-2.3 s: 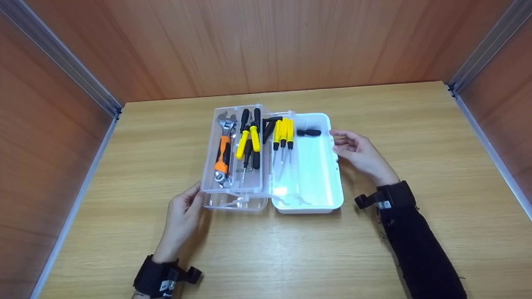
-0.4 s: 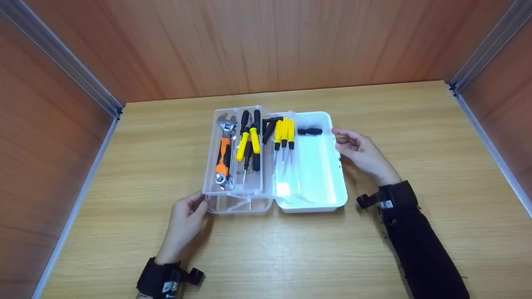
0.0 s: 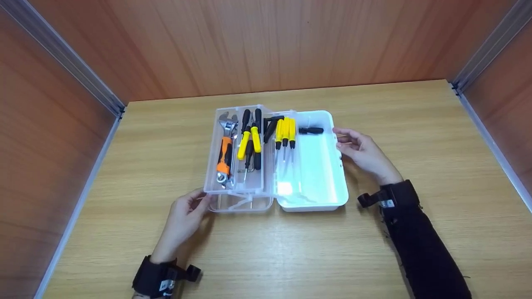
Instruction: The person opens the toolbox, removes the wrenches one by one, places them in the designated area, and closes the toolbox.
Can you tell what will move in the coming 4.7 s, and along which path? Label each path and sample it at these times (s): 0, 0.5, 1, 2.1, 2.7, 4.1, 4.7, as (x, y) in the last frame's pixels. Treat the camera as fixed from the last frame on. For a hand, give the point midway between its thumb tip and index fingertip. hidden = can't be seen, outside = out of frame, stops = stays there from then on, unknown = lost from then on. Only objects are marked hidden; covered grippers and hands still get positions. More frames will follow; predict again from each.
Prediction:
orange-handled adjustable wrench: (225, 149) (225, 149) (225, 149) (226, 148) (226, 148) (226, 145) (244, 139)
left hand: (208, 193) (199, 179) (202, 164) (225, 156) (226, 154) (225, 152) (242, 150)
right hand: (331, 138) (331, 137) (332, 136) (336, 133) (336, 134) (338, 131) (343, 123)

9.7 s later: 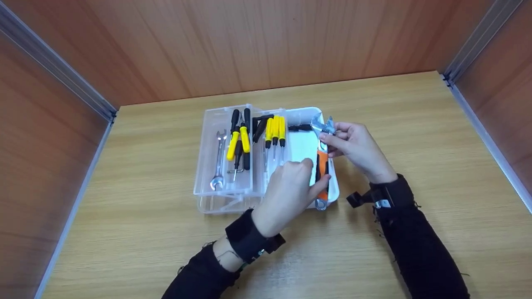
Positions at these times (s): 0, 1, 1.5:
left hand: (318, 176) (295, 164) (278, 158)

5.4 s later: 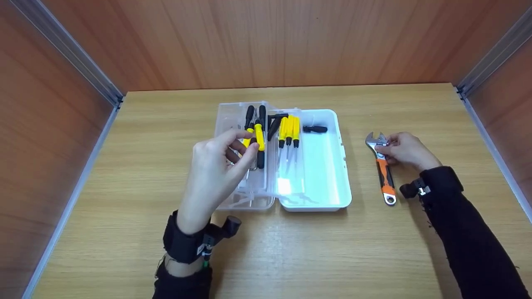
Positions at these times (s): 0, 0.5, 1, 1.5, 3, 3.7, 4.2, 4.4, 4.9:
left hand: (251, 143) (248, 142) (249, 142) (247, 142) (232, 140) (230, 135) (230, 142) (230, 143) (231, 134)
right hand: (375, 148) (376, 147) (376, 146) (376, 146) (377, 148) (366, 152) stops

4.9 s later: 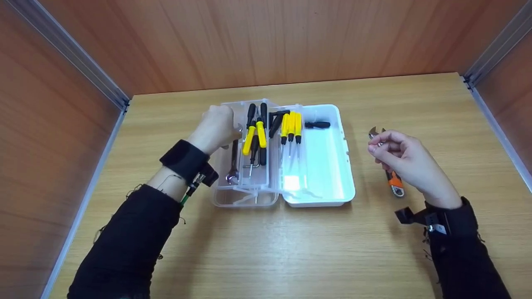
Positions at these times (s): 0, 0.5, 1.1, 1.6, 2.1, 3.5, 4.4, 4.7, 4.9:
silver open-ended wrench: (235, 154) (233, 153) (230, 153) (228, 153) (229, 153) (222, 149) (229, 142) (236, 137) (241, 135)
left hand: (233, 132) (233, 131) (234, 132) (228, 138) (233, 141) (225, 134) (228, 121) (233, 115) (237, 113)

